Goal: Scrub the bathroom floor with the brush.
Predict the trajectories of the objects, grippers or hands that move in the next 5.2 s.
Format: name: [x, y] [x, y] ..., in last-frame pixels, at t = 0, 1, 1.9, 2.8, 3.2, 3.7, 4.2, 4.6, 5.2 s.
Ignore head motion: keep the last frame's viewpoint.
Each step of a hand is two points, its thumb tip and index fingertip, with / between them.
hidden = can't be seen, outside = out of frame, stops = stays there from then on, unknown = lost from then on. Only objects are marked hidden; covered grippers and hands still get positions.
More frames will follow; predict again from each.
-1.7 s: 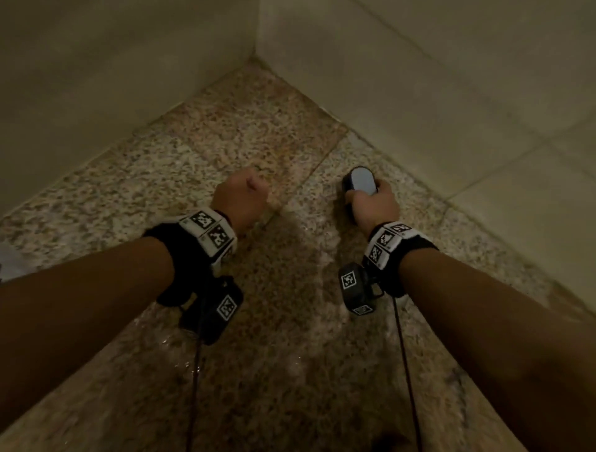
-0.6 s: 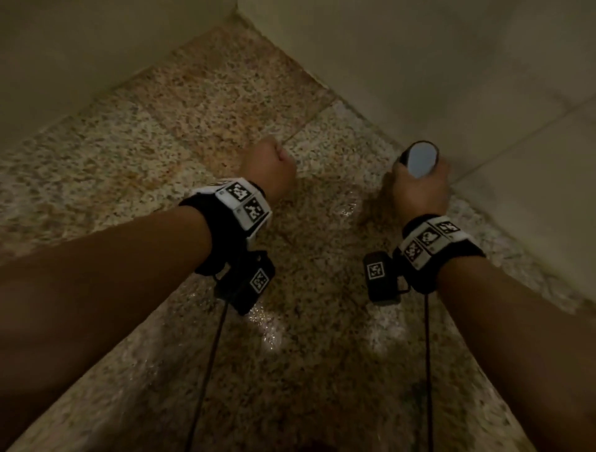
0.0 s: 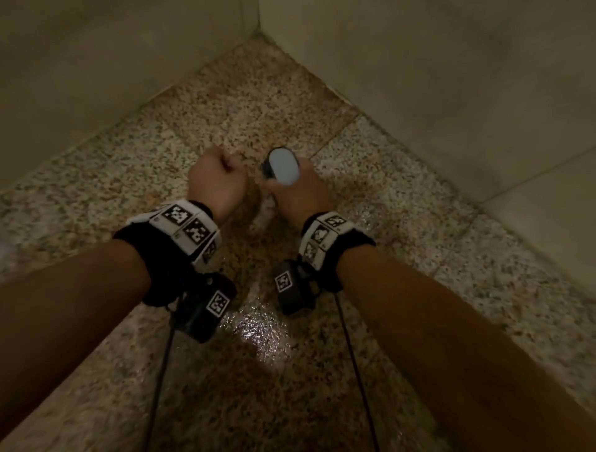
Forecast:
black scrub brush with gray-blue top: [282, 169] [389, 137] [380, 181] [270, 217] [180, 208] [139, 219] [169, 183] [76, 219] [109, 228]
left hand: [233, 160]/[232, 170] [216, 143]/[218, 153] [169, 151]/[168, 154] [92, 194]/[92, 203] [63, 191]/[70, 198] [3, 194]/[20, 200] outside outside outside
right hand: [269, 180]/[293, 162] [371, 137]/[400, 138] [358, 192]/[406, 175] [247, 233]/[276, 243] [154, 219]/[191, 222] [110, 232]/[165, 195] [145, 192]/[189, 178] [51, 232]/[100, 199] [87, 248]/[133, 211]

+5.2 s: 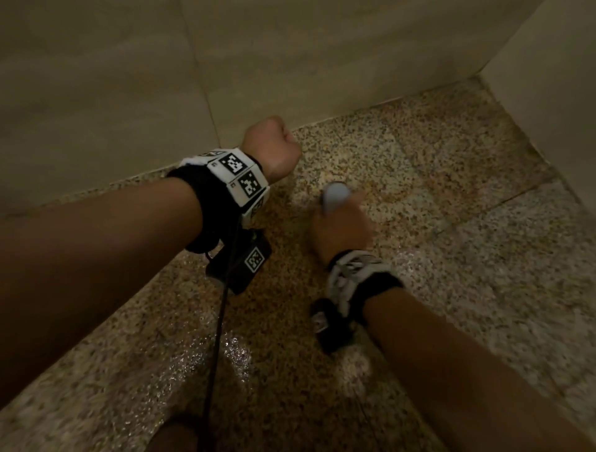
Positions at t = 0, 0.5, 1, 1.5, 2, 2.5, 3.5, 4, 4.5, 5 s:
black scrub brush with gray-blue top: [335, 199] [301, 225] [247, 231] [256, 252] [247, 232] [285, 246] [430, 269] [498, 279] [444, 239] [444, 266]
left hand: [289, 141]/[289, 146] [264, 138]/[256, 160] [240, 149]/[230, 165] [211, 141]/[194, 145] [242, 141]/[224, 147] [268, 192]/[254, 199] [330, 203]/[329, 215] [315, 179]/[310, 187] [332, 179]/[326, 184] [421, 220]/[417, 224]
right hand: [317, 208]/[355, 192] [293, 247]/[296, 208] [249, 248]/[242, 208] [253, 270]/[245, 229] [247, 250]/[240, 213] [280, 270]/[277, 229] [291, 257]/[296, 235] [474, 277]/[523, 291] [425, 235]/[460, 234] [428, 262]/[472, 254]

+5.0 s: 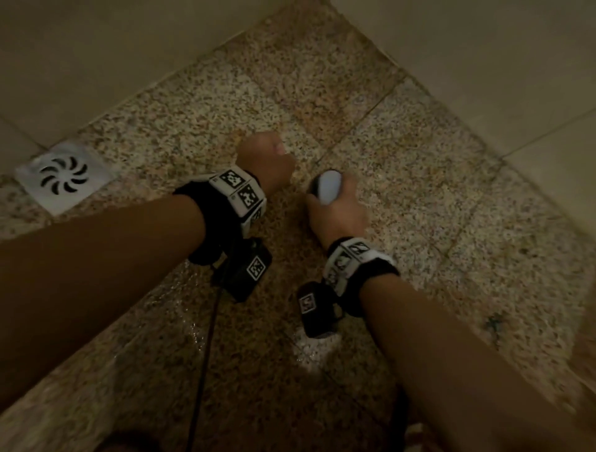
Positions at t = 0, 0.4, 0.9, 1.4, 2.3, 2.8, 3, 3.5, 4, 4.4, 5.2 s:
black scrub brush with gray-blue top: [327, 189] [271, 175] [268, 170] [319, 157] [215, 128] [155, 113] [143, 144] [157, 257] [102, 239] [37, 191] [11, 172]
left hand: [286, 153]/[277, 158] [234, 139]/[220, 142] [242, 127]/[227, 132] [224, 122]/[207, 130] [34, 127]/[4, 139] [15, 139]/outside [4, 144]/outside [43, 150]/[20, 162] outside outside outside
right hand: [311, 191]/[348, 169] [253, 179]/[286, 156] [249, 174]/[282, 158] [302, 153]/[339, 139] [201, 141]/[237, 105] [140, 126]/[173, 94] [134, 162]/[157, 117] [165, 283]/[135, 247] [115, 267]/[84, 218] [31, 232]/[24, 178] [2, 204]/[12, 164]

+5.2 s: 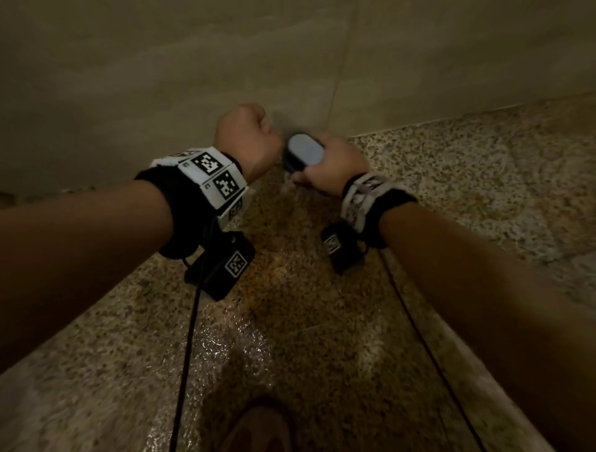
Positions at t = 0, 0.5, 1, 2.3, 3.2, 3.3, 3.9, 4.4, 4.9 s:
black scrub brush with gray-blue top: [304, 152] [346, 175] [384, 261] [385, 385] [431, 352] [444, 291] [478, 351] [463, 359] [546, 307]
left hand: [265, 134]/[260, 135] [329, 151]/[323, 156] [399, 175]/[396, 182] [449, 274]/[456, 280] [446, 218]/[449, 228] [461, 235]/[466, 245] [517, 279]/[528, 289] [572, 310]/[589, 322] [556, 276]/[567, 289]
right hand: [290, 172]/[304, 145] [329, 201]/[345, 165] [377, 289]/[380, 237] [394, 407]/[371, 347] [441, 375]/[418, 318] [442, 313]/[438, 261] [485, 373]/[469, 314] [493, 383]/[491, 362] [529, 323]/[555, 289]

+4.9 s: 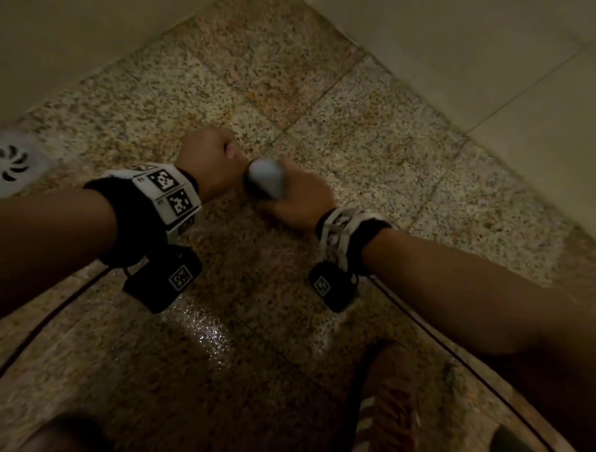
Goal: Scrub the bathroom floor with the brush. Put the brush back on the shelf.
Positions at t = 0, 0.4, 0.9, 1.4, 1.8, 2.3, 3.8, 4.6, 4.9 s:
black scrub brush with gray-blue top: [266, 180] [316, 163] [188, 147] [88, 154] [54, 159] [87, 148] hidden hidden hidden
left hand: [236, 152]/[227, 158] [187, 127]/[172, 135] [76, 111]/[53, 123] outside outside [87, 159]/[85, 105] unknown
right hand: [257, 200]/[270, 162] [304, 177]/[334, 141] [170, 164]/[202, 131] [75, 176]/[106, 132] [32, 185]/[65, 145] [88, 170]/[80, 132] unknown

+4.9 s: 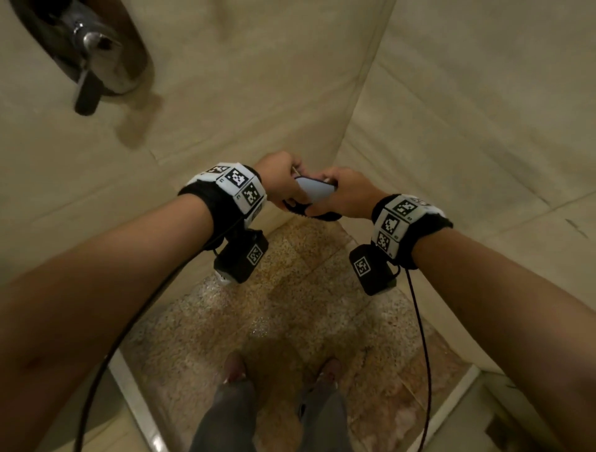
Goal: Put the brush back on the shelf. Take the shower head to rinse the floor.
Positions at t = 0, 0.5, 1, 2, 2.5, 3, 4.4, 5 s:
black scrub brush with gray-blue top: [313, 194] outside outside outside outside outside stops
left hand: [308, 200]/[307, 183] [357, 47]/[366, 8] outside outside outside outside unknown
right hand: [304, 209]/[311, 187] [349, 52]/[366, 16] outside outside outside outside unknown

